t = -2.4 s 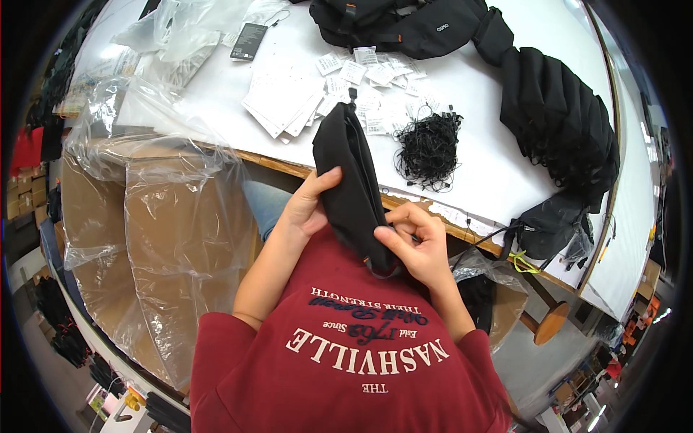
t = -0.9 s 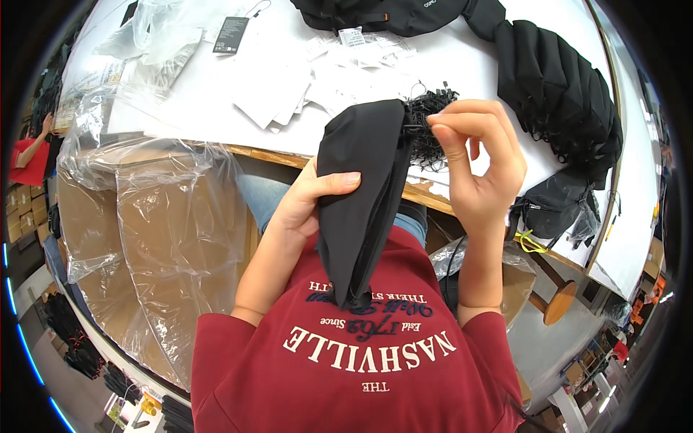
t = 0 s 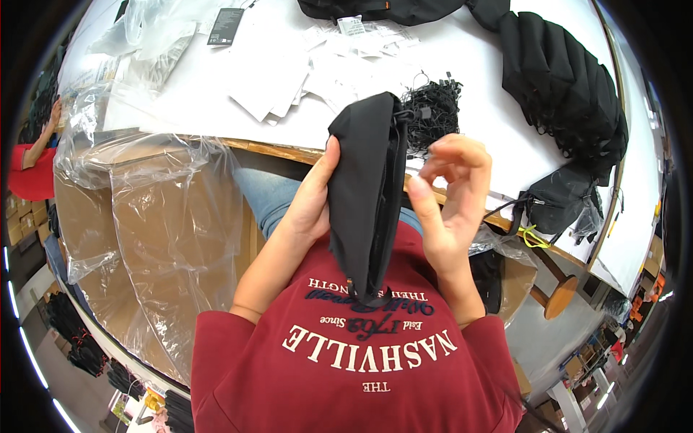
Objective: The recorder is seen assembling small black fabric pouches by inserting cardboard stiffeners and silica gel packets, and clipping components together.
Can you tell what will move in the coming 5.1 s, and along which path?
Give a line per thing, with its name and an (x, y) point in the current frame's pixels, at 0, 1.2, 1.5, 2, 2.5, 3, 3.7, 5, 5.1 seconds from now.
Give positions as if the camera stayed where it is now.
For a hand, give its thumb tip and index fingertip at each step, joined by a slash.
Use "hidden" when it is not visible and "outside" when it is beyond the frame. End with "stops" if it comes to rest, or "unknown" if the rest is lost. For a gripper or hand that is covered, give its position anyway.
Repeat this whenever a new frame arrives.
black zip pouch: (366, 193) (380, 225) (377, 230) (371, 245) (371, 241) (409, 255) (362, 299) stops
thread snips with yellow cord: hidden hidden hidden hidden (551, 241) (568, 256) (447, 220) (439, 219) (440, 218)
left hand: (327, 141)/(372, 141) (346, 180)/(351, 167) (344, 180)/(344, 171) (339, 205)/(326, 194) (348, 194)/(336, 182) (389, 176)/(385, 172) (372, 210)/(376, 207) (386, 207)/(391, 207) (385, 208)/(390, 207)
right hand: (412, 178)/(432, 146) (403, 169)/(404, 178) (389, 171)/(383, 184) (374, 197)/(353, 194) (556, 238)/(554, 243) (568, 247)/(567, 250) (433, 242)/(457, 201) (437, 235)/(451, 201) (436, 234)/(450, 202)

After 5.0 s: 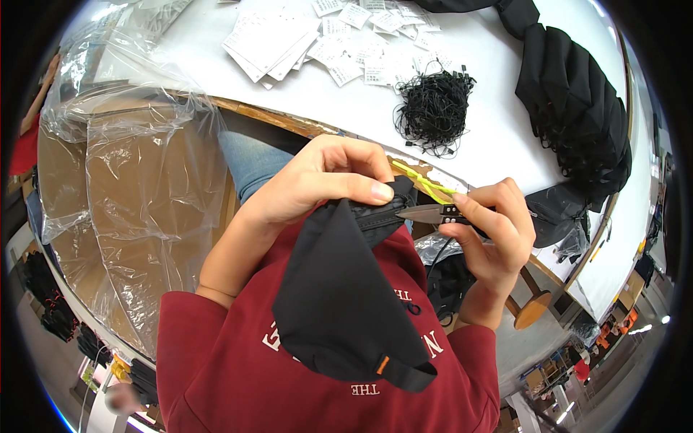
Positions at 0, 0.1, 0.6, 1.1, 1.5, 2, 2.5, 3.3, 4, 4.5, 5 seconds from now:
black zip pouch: (346, 292) (347, 292) (340, 285) (300, 199) (338, 193) (391, 203) (337, 152) (335, 146) (329, 148) (346, 164) (349, 183)
thread snips with yellow cord: (439, 214) (439, 214) (514, 169) (543, 253) (539, 247) hidden hidden hidden hidden hidden hidden
left hand: (384, 193)/(388, 193) (383, 193)/(387, 193) (354, 192)/(360, 187) (285, 125)/(290, 124) (320, 123)/(316, 120) (384, 150)/(379, 139) (289, 128)/(275, 113) (308, 118)/(289, 86) (315, 117)/(330, 101) (342, 126)/(352, 120) (390, 132)/(401, 114)
right hand: (432, 231)/(455, 198) (431, 230)/(454, 199) (509, 177)/(514, 170) (542, 253)/(538, 259) (533, 242)/(542, 248) (524, 215)/(523, 198) (374, 154)/(385, 130) (390, 154)/(394, 142) (350, 176)/(364, 144) (406, 116)/(413, 108) (413, 131)/(415, 123)

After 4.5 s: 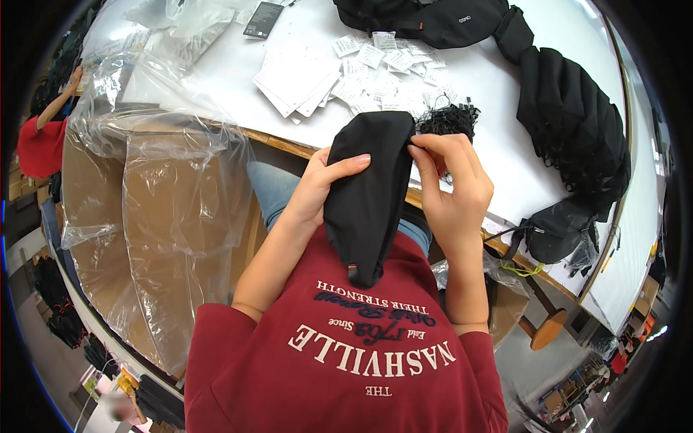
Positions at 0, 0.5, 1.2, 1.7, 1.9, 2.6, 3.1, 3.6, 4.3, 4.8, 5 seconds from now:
black zip pouch: (368, 193) (372, 208) (291, 141) (307, 138) (308, 136) (302, 109) (274, 104) (281, 104) (314, 100) (325, 104) (322, 98)
left hand: (363, 159)/(372, 153) (406, 163)/(414, 147) (271, 61)/(295, 57) (291, 54)/(309, 58) (280, 53)/(299, 58) (303, 130)/(325, 142) (299, 143)/(301, 122) (292, 130)/(314, 138) (323, 141)/(334, 109) (320, 123)/(339, 109) (329, 134)/(336, 106)
right hand: (419, 148)/(424, 141) (425, 161)/(427, 154) (334, 217)/(328, 212) (339, 201)/(341, 170) (336, 233)/(349, 180) (350, 201)/(371, 187) (368, 203)/(376, 179) (370, 209)/(375, 197) (385, 186)/(388, 175) (387, 195)/(385, 187) (392, 190)/(388, 172)

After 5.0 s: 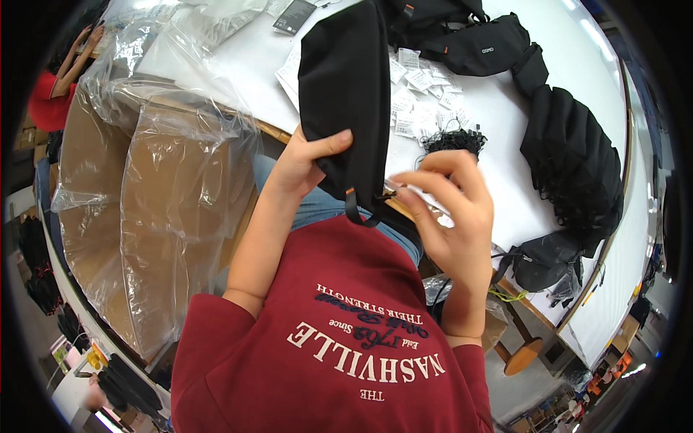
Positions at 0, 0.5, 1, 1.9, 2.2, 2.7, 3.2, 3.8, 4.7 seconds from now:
black zip pouch: (346, 103) (385, 129) (395, 175) (383, 196) (391, 205) (447, 223) (499, 204) stops
printed hang tag cards: hidden hidden hidden hidden hidden hidden (304, 67) (299, 71) (373, 140)
black tag string: hidden hidden hidden hidden hidden hidden hidden (472, 122) (430, 140)
left hand: (347, 138)/(357, 112) (383, 165)/(387, 151) (340, 154)/(336, 108) (339, 157)/(343, 148) (355, 166)/(360, 170) (364, 164)/(373, 157) (316, 82)/(288, 52) (307, 76)/(290, 59) (354, 123)/(363, 103)
right hand: (401, 201)/(401, 183) (380, 197)/(394, 146) (443, 197)/(467, 153) (439, 199)/(443, 183) (422, 240)/(430, 216) (469, 261)/(479, 234) (473, 188)/(484, 180) (468, 117)/(471, 120) (428, 148)/(443, 127)

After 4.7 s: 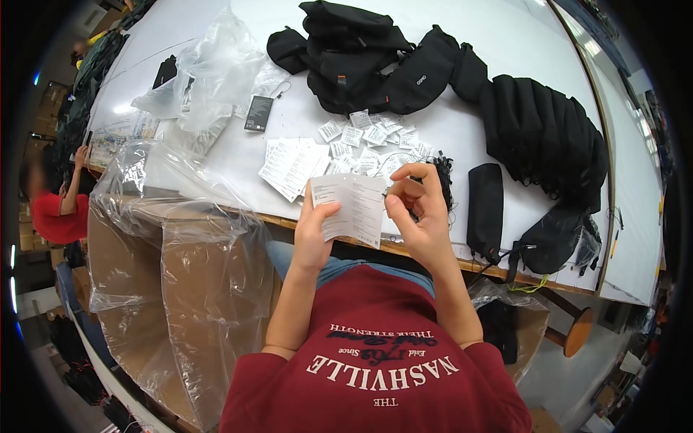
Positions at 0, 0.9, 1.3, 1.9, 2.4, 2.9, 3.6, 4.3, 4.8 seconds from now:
printed hang tag cards: (349, 208) (361, 223) (359, 235) (356, 259) (364, 226) (378, 230) (410, 212) hidden hidden
black tag string: (390, 193) (383, 200) (378, 210) hidden hidden hidden hidden (380, 208) (379, 208)
black zip pouch: (349, 78) (349, 78) (349, 78) (349, 78) (349, 78) (368, 70) (378, 126) (366, 153) (358, 166)
left hand: (330, 199)/(334, 178) (369, 218)/(371, 200) (347, 206)/(369, 211) (364, 223)/(366, 223) (367, 130)/(355, 124) (376, 110)/(366, 110) (397, 176)/(402, 169) (376, 207)/(372, 203) (372, 213)/(364, 217)
right hand: (391, 199)/(396, 178) (385, 203)/(391, 186) (379, 212)/(385, 208) (366, 232)/(370, 230) (375, 220)/(375, 222) (386, 225)/(386, 225) (409, 189)/(410, 190) (388, 209)/(388, 205) (372, 218)/(371, 212)

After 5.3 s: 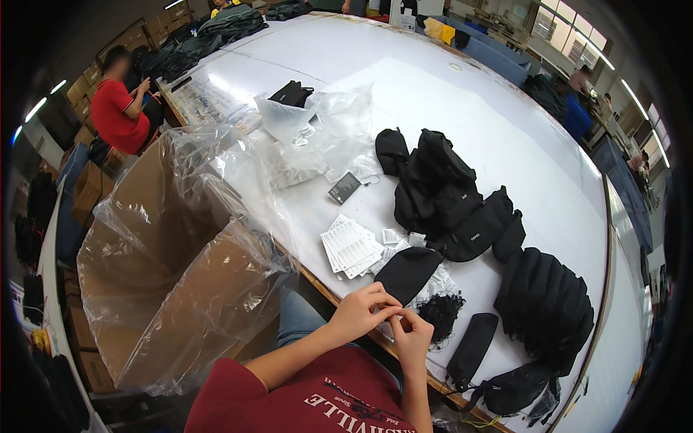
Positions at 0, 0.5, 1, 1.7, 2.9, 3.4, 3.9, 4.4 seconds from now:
black zip pouch: (407, 274) (406, 273) (407, 273) (407, 274) (406, 281) (389, 306) (386, 315) (391, 313)
left hand: (396, 310)/(396, 305) (390, 300)/(389, 302) (397, 318)/(395, 317) (399, 320)/(395, 317) (405, 340)/(412, 338) (378, 318)/(399, 308) (379, 329)/(385, 321) (381, 325)/(384, 317)
right hand: (391, 312)/(393, 314) (410, 315)/(413, 313) (406, 314)/(408, 318) (409, 312)/(408, 319) (410, 315)/(412, 308) (402, 335)/(405, 324) (412, 327)/(409, 321) (410, 328)/(407, 319)

